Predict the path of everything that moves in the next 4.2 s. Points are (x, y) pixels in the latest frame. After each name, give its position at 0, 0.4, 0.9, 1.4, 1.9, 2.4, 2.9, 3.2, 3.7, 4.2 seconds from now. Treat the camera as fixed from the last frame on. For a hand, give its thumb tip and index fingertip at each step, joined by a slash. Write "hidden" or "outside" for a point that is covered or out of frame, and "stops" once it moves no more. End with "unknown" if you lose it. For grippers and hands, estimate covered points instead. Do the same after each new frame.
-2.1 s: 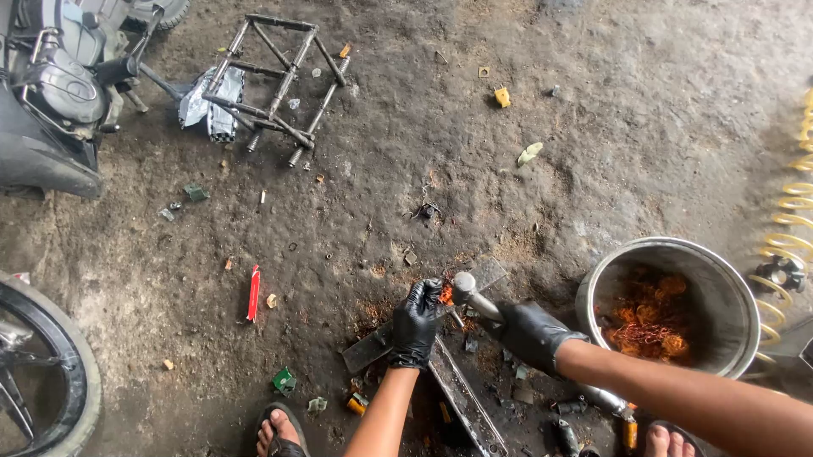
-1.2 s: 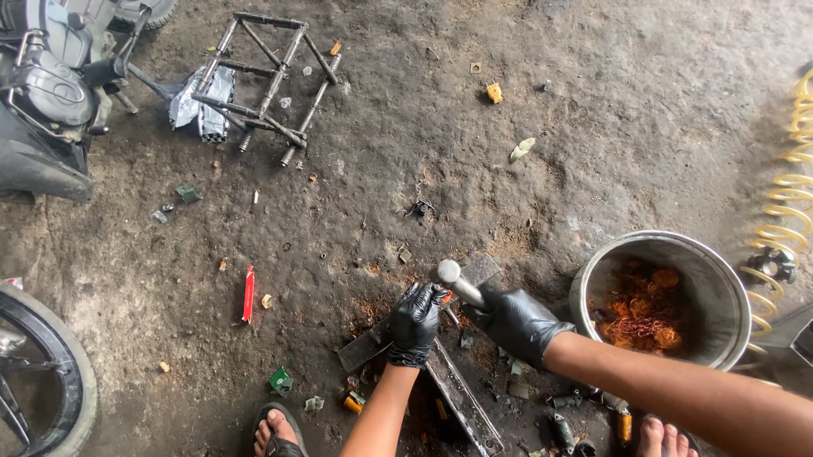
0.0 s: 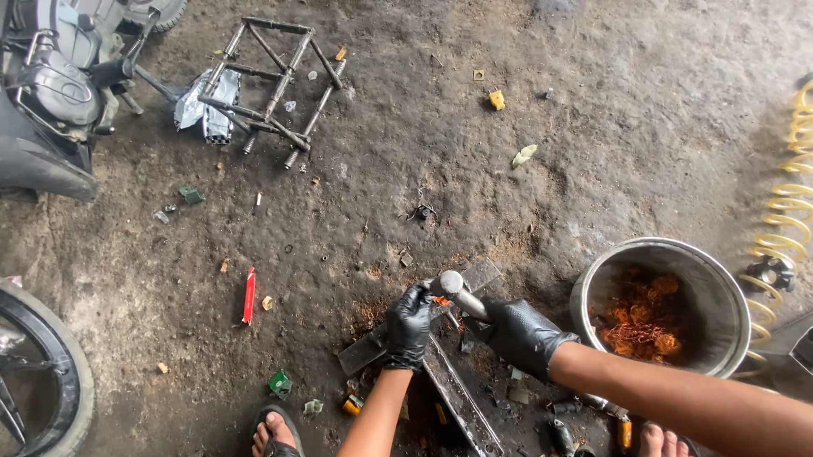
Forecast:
steel hammer: (476, 308) (480, 308) (456, 308) (458, 313) (448, 294) (461, 297) (469, 300) (459, 303) (464, 304) (474, 301)
right hand: (476, 322)/(474, 320) (504, 298)/(476, 303) (463, 305)/(460, 312) (458, 329)/(458, 321) (493, 309)/(490, 301) (462, 297)/(464, 297) (464, 317)/(468, 311) (457, 321)/(462, 310) (461, 317)/(459, 301) (468, 318)/(471, 311)

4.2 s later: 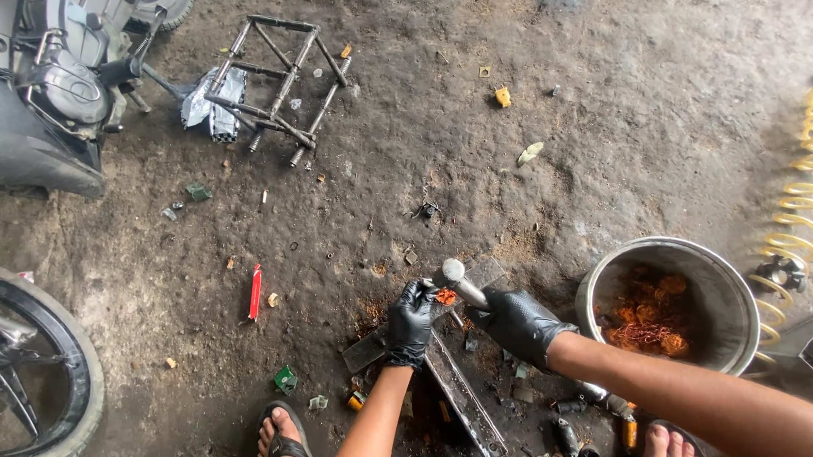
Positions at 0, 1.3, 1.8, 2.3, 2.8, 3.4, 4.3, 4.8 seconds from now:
steel hammer: (476, 298) (479, 305) (476, 299) (464, 298) (460, 300) (470, 294) (475, 291) (515, 337)
left hand: (433, 288)/(430, 283) (433, 293)/(432, 283) (432, 295)/(430, 284) (433, 295)/(434, 282) (430, 295)/(434, 286) (426, 295)/(425, 286) (439, 283)/(434, 276) (458, 314)/(452, 313)
right hand: (470, 316)/(473, 309) (488, 301)/(474, 312) (477, 301)/(475, 312) (460, 307)/(463, 311) (467, 286)/(457, 294) (483, 289)/(466, 301) (481, 287)/(468, 299) (523, 348)/(516, 357)

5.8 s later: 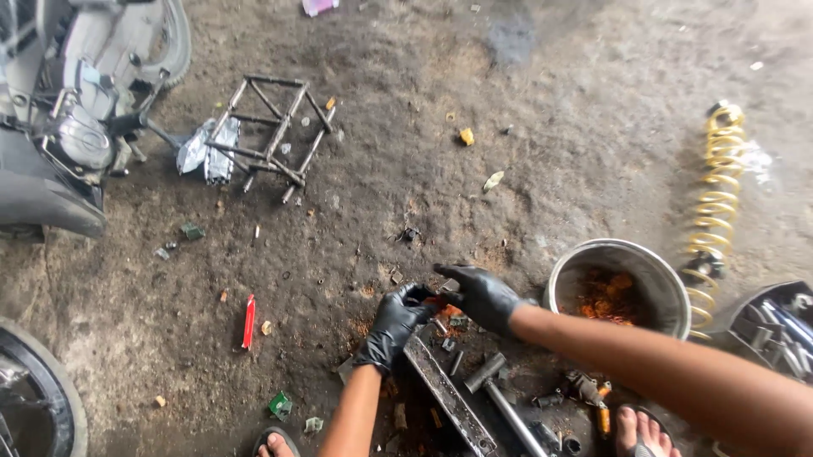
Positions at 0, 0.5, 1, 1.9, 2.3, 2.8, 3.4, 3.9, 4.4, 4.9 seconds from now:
orange copper wire coil: (445, 306) (449, 288) (449, 306) (465, 294) (461, 294) (454, 293) stops
left hand: (437, 305)/(433, 296) (448, 287)/(444, 274) (445, 309)/(434, 301) (472, 318)/(468, 287) (463, 304)/(456, 280) (460, 295)/(455, 285) (446, 298)/(444, 287) (450, 292)/(448, 287) (442, 300)/(450, 295) (444, 293)/(451, 281)
right hand: (444, 293)/(439, 268) (454, 293)/(453, 282) (460, 308)/(459, 300) (484, 294)/(477, 293) (477, 298)/(474, 294) (466, 301)/(468, 291) (468, 309)/(457, 300) (457, 306)/(464, 292) (459, 307)/(460, 297) (455, 307)/(459, 301)

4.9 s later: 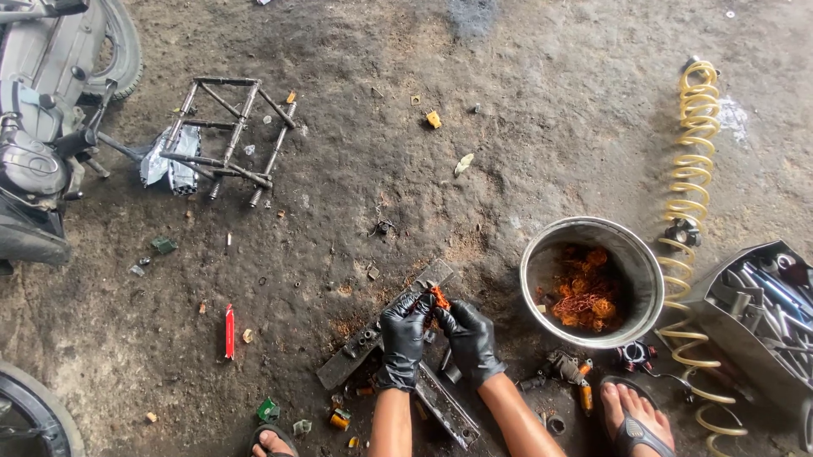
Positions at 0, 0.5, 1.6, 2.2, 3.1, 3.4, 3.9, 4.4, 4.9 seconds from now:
left hand: (427, 302)/(433, 289) (419, 301)/(422, 292) (426, 309)/(425, 309) (435, 307)/(437, 294) (435, 304)/(438, 296) (427, 305)/(431, 317) (423, 304)/(426, 291) (432, 303)/(436, 286) (428, 304)/(431, 293)
right hand: (440, 314)/(443, 307) (435, 317)/(433, 311) (451, 310)/(440, 316) (450, 312)/(460, 303) (450, 320)/(448, 317) (443, 326)/(444, 325) (442, 318)/(451, 315) (449, 309)/(448, 296) (451, 301)/(443, 306)

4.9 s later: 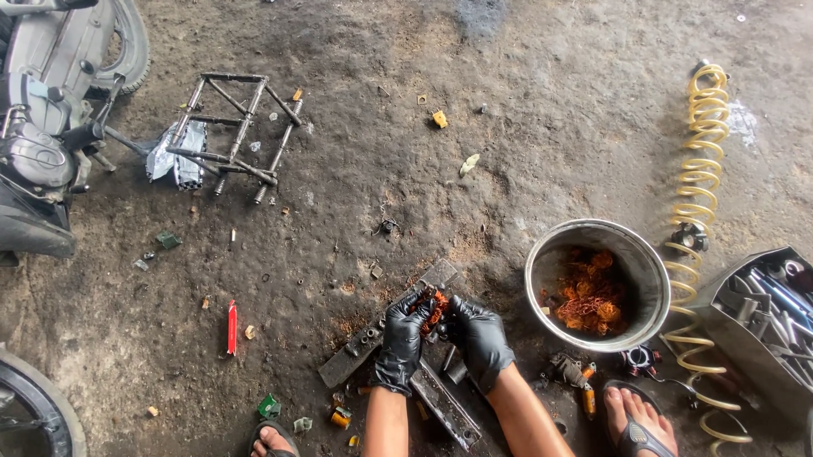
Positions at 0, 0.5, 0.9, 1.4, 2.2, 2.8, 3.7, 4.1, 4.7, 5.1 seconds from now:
orange copper wire coil: (434, 308) (448, 301) (442, 306) (437, 304) (454, 306) (465, 324) hidden hidden hidden hidden
small wad of copper wire: hidden hidden hidden hidden hidden (426, 315) (490, 333) (467, 328) hidden hidden
left hand: (431, 302)/(434, 292) (449, 301)/(450, 295) (440, 300)/(446, 297) (434, 297)/(438, 291) (447, 311)/(453, 314) (403, 302)/(413, 312) (481, 328)/(457, 272) (445, 296)/(457, 278) (431, 294)/(448, 294) (406, 300)/(440, 318)
right hand: (454, 299)/(446, 304) (469, 293)/(463, 291) (461, 296)/(455, 292) (454, 306)/(453, 299) (467, 302)/(477, 300) (481, 323)/(487, 324) (494, 283)/(483, 303) (503, 287)/(487, 297) (432, 316)/(452, 273) (474, 298)/(443, 292)

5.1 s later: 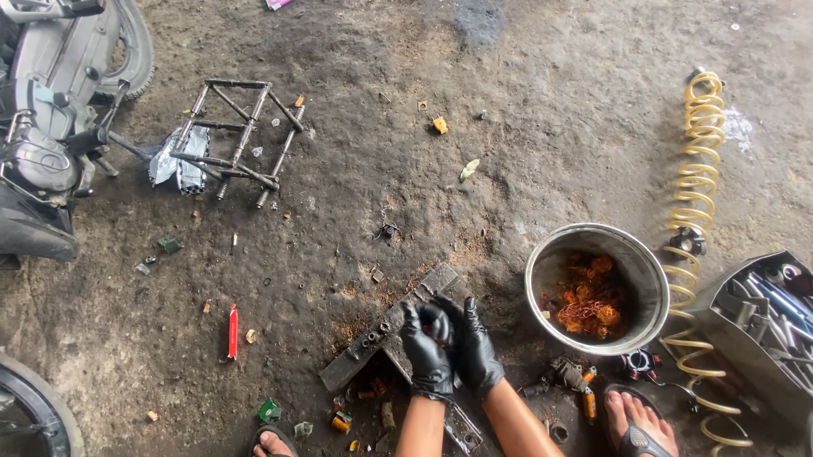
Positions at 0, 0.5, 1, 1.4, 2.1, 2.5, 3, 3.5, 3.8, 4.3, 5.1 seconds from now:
orange copper wire coil: hidden hidden (465, 331) (458, 327) (451, 290) (443, 290) (450, 289) (441, 301) (439, 299) (446, 300) (438, 303)
left hand: (401, 304)/(436, 322) (425, 299)/(444, 282) (448, 309)/(450, 309) (473, 330)/(458, 340) (444, 297)/(445, 288) (426, 295)/(429, 279) (445, 309)/(437, 282) (442, 312)/(442, 289) (438, 303)/(439, 290) (441, 303)/(438, 292) (436, 307)/(434, 294)
right hand: (470, 301)/(438, 296) (454, 307)/(449, 302) (600, 265)/(574, 272) (626, 262)/(616, 251) (464, 310)/(462, 290) (451, 306)/(456, 283) (466, 302)/(455, 291) (454, 312)/(443, 304) (454, 314)/(448, 301) (464, 304)/(454, 308) (456, 315)/(445, 321)

